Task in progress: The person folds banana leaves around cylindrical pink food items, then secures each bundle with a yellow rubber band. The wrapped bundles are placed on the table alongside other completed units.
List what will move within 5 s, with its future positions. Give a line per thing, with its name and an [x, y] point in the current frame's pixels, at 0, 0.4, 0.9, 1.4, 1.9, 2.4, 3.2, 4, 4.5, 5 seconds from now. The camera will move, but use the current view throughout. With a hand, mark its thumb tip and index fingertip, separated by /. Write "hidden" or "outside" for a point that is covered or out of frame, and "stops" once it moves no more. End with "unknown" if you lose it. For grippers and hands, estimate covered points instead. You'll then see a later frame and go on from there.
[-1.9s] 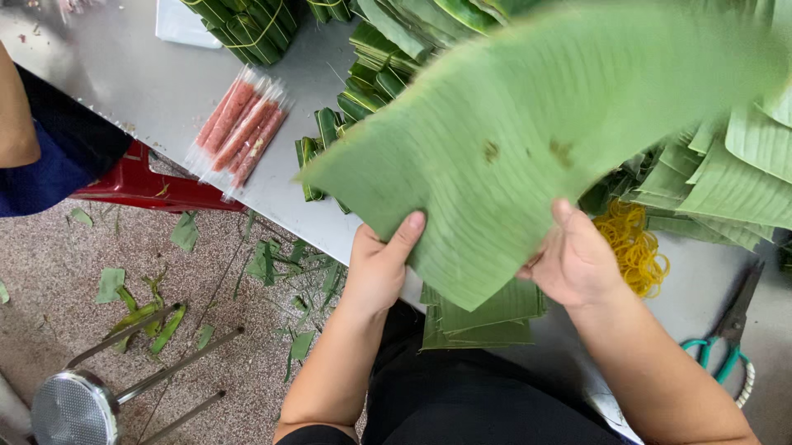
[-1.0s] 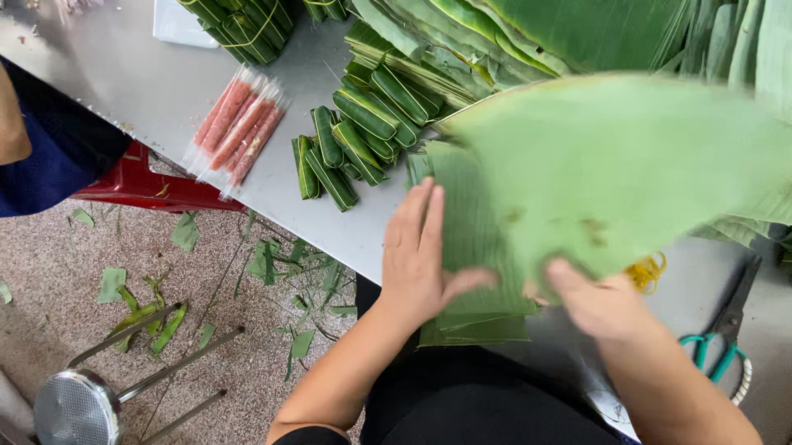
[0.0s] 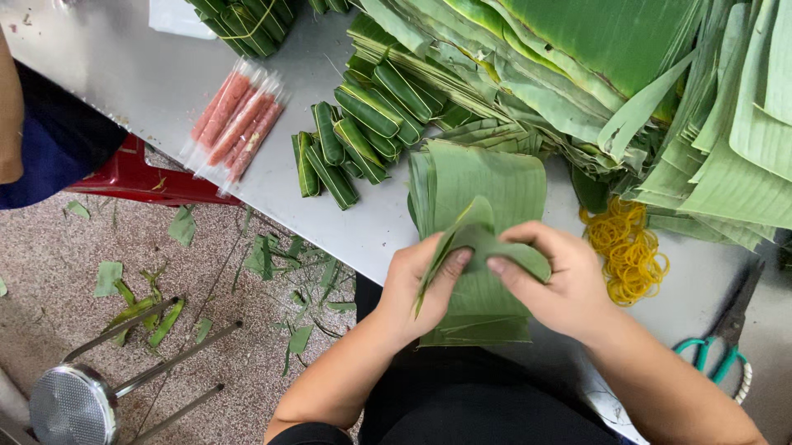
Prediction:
pale banana leaf with brown spots: [476, 241] [442, 214] [385, 185] [464, 198] [419, 184] [389, 171] [248, 140] hidden hidden hidden
narrow banana leaf strip: [641, 109] [641, 109] [655, 97] [478, 249] [442, 228] [406, 200] hidden hidden hidden hidden
dark green banana leaf: [600, 43] [600, 43] [600, 43] [600, 43] [600, 20] [498, 74] [470, 138] [698, 91] [507, 168] [624, 162]
left hand: [462, 255]/[465, 242] [444, 252]/[464, 229] [427, 227]/[438, 199] [488, 290]/[490, 220] [453, 240]/[469, 220] [423, 214]/[429, 191] [344, 197]/[334, 173] [352, 253]/[327, 204] [431, 196]/[453, 183] [364, 198]/[377, 188]
right hand: [491, 274]/[494, 246] [469, 285]/[467, 240] [609, 146]/[621, 122] [492, 236]/[506, 211] [593, 82]/[614, 54] [514, 182]/[512, 181] [493, 180]/[471, 182] [742, 175]/[695, 229] [484, 264]/[476, 245] [568, 201]/[564, 186]

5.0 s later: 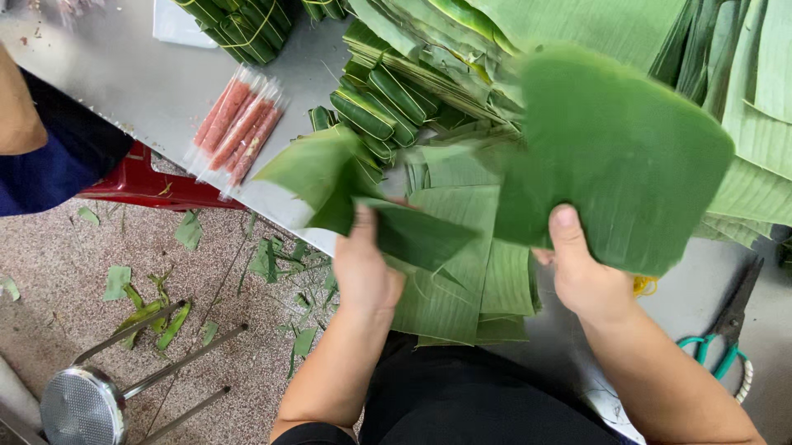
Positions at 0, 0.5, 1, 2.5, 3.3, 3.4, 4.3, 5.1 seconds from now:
dark green banana leaf: [613, 167] [629, 119] [653, 53] stops
pink sausage in plastic sleeve: hidden hidden hidden hidden [272, 144] [274, 141] [461, 275] [473, 267]
left hand: [359, 204]/[373, 195] [344, 256]/[357, 246] [430, 279]/[435, 260] [296, 209]/[283, 196] [291, 162]/[270, 142] [287, 160]/[273, 155] [420, 263]/[440, 277] [458, 299]/[461, 268]
right hand: [560, 206]/[557, 191] outside [496, 233]/[472, 198] [488, 269]/[457, 248] [462, 291]/[452, 265] [459, 292]/[449, 266] [511, 279]/[506, 288] [494, 301]/[486, 268]

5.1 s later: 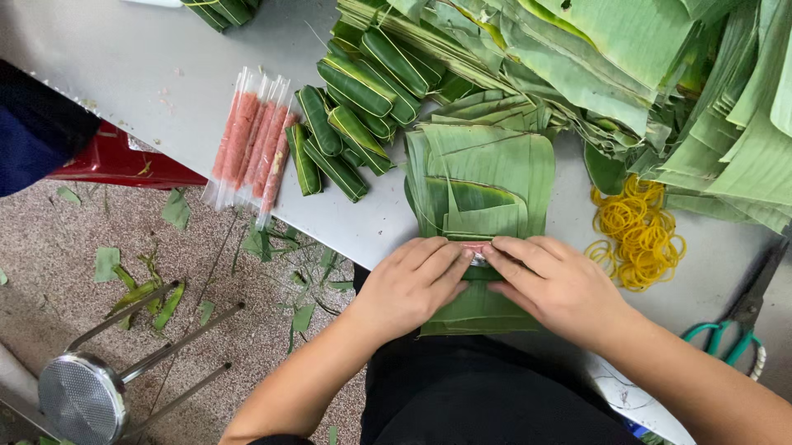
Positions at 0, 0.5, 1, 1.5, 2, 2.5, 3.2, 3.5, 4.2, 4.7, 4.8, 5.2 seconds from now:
banana leaf wrapped bundle: [480, 241] [480, 230] [477, 209] [475, 272] [479, 263] [475, 239] [477, 185] [489, 236] [477, 226] [492, 264] [493, 257] [502, 289]
left hand: [461, 286]/[463, 253] [468, 257]/[466, 234] [469, 319]/[474, 288] [457, 306]/[469, 284] [471, 290]/[477, 267] [471, 235]/[470, 220] [467, 206]/[473, 171] [497, 263]/[494, 211] [484, 267]/[476, 182] [495, 324]/[481, 229] [499, 307]/[487, 226] [491, 317]/[520, 250]
right hand: [499, 286]/[490, 252] [491, 255]/[490, 226] [496, 227]/[488, 204] [490, 313]/[487, 273] [490, 286]/[486, 255] [488, 257]/[486, 230] [488, 205]/[486, 172] [524, 234]/[503, 181] [490, 292]/[481, 249] [501, 324]/[484, 254] [508, 296]/[494, 251] [507, 319]/[496, 305]

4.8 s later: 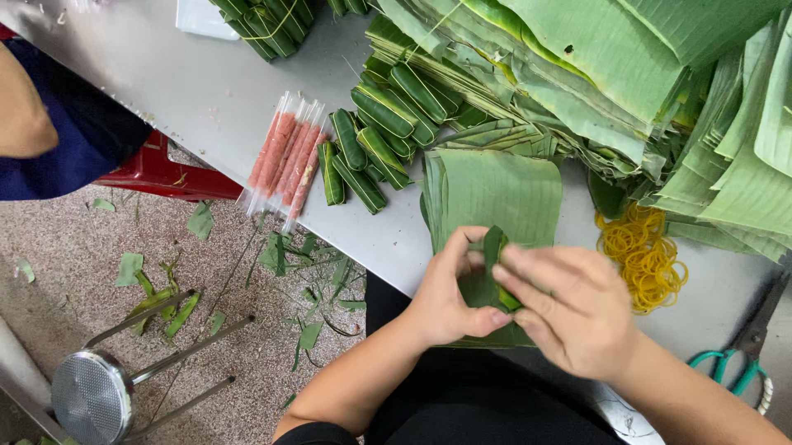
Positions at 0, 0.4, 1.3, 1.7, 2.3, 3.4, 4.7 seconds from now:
banana leaf wrapped bundle: [501, 272] [509, 303] [534, 301] [535, 305] [519, 306] [477, 258] [474, 304]
yellow rubber band: hidden hidden hidden hidden [654, 232] [466, 257] [484, 311]
left hand: [505, 319]/[497, 243] [496, 329]/[527, 268] [510, 333]/[535, 275] [535, 348]/[532, 271] [520, 355]/[511, 252] [473, 290]/[491, 221] [464, 364]/[496, 249]
right hand: [514, 309]/[503, 265] [512, 331]/[502, 315] [553, 295]/[538, 278] [564, 277]/[550, 259] [655, 227]/[662, 230] [485, 310]/[502, 300] [516, 271]/[505, 285]

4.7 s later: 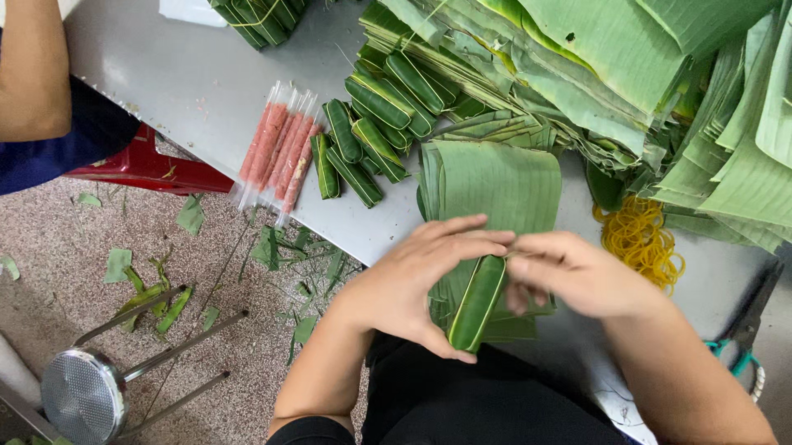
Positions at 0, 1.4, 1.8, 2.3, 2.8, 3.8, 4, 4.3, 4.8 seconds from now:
dark green banana leaf: [702, 22] [513, 190] [461, 202] [494, 207] [391, 222] [400, 241] [395, 237] [388, 229] [480, 244]
pale banana leaf with a hole: [616, 47] [616, 47] [616, 47] [616, 47] [616, 47] [627, 20] [631, 18] [611, 6] [621, 122]
banana leaf wrapped bundle: [476, 303] [409, 49] stops
left hand: [465, 362]/[497, 246] [488, 282]/[485, 194] [427, 220]/[436, 197] [383, 203]/[402, 200] [379, 212]/[371, 193] [372, 231]/[407, 164] [387, 246]/[424, 173] [416, 248]/[425, 179] [482, 214]/[472, 174]
right hand: [516, 268]/[504, 282] [501, 249]/[493, 238] [507, 244]/[493, 225] [530, 240]/[509, 250] [469, 268]/[474, 280] [614, 68]/[615, 53] [608, 87]/[629, 58] [642, 52]/[648, 48] [610, 198]/[592, 156]

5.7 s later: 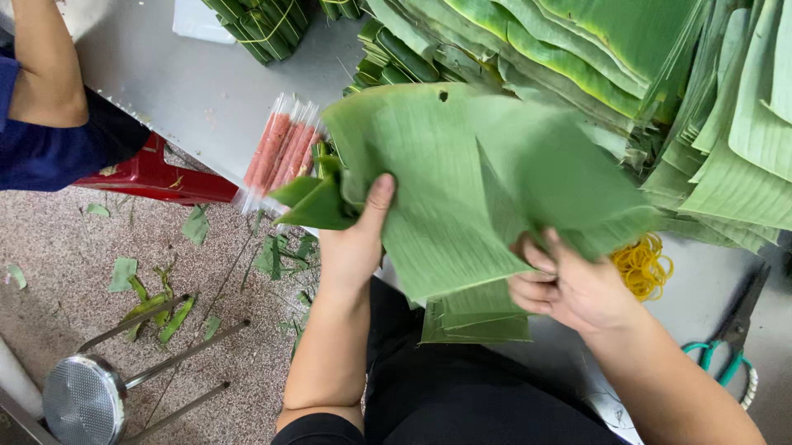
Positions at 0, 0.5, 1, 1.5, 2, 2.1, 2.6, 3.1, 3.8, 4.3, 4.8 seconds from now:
dark green banana leaf: [312, 201] [441, 202] [329, 232] [303, 210] [316, 203] [307, 199] [392, 236] [286, 227] [446, 249] hidden hidden
pale banana leaf with a hole: [476, 179] [709, 148] [444, 211] [562, 209] [450, 223] [480, 217] [463, 224] [357, 200] [472, 257] [493, 314] [493, 278]
left hand: [391, 187]/[371, 163] [462, 230]/[452, 203] [422, 231]/[422, 200] [347, 181]/[389, 160] [391, 193]/[398, 170] [379, 195]/[398, 177] [469, 254]/[465, 230] [340, 191]/[358, 167] [433, 293]/[450, 262] [492, 315]/[498, 304] [470, 338]/[481, 298]
right hand: [556, 231]/[554, 269] [726, 359]/[720, 356] [477, 275]/[473, 220] [517, 276]/[502, 275] [529, 282]/[499, 269] [508, 276]/[489, 267] [484, 263]/[482, 238] [484, 251]/[486, 272] [467, 253]/[467, 229] [500, 305]/[509, 265] [536, 246]/[527, 228]

